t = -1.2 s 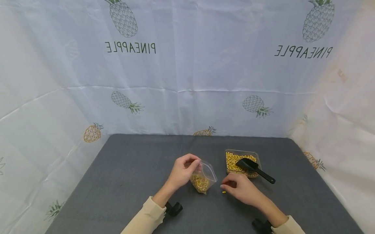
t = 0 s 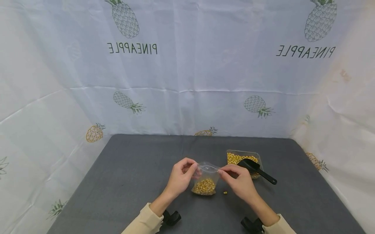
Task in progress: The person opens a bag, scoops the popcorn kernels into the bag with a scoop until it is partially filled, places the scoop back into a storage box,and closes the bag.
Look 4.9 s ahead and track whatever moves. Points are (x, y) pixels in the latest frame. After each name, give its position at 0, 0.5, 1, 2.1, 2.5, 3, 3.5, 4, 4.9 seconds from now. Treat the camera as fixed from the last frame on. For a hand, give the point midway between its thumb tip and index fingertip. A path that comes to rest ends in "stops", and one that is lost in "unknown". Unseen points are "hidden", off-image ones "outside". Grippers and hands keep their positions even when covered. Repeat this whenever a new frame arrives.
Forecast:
left hand: (198, 168) (195, 168) (195, 169) (198, 173) (198, 173) (203, 172) (204, 173) stops
right hand: (219, 174) (220, 173) (219, 172) (214, 173) (214, 173) (214, 173) (213, 174) stops

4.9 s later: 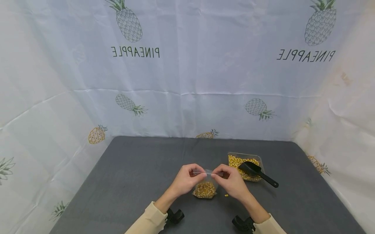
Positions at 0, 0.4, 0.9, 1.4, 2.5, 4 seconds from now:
left hand: (206, 177) (207, 178) (207, 179) (207, 178) (206, 178) (197, 175)

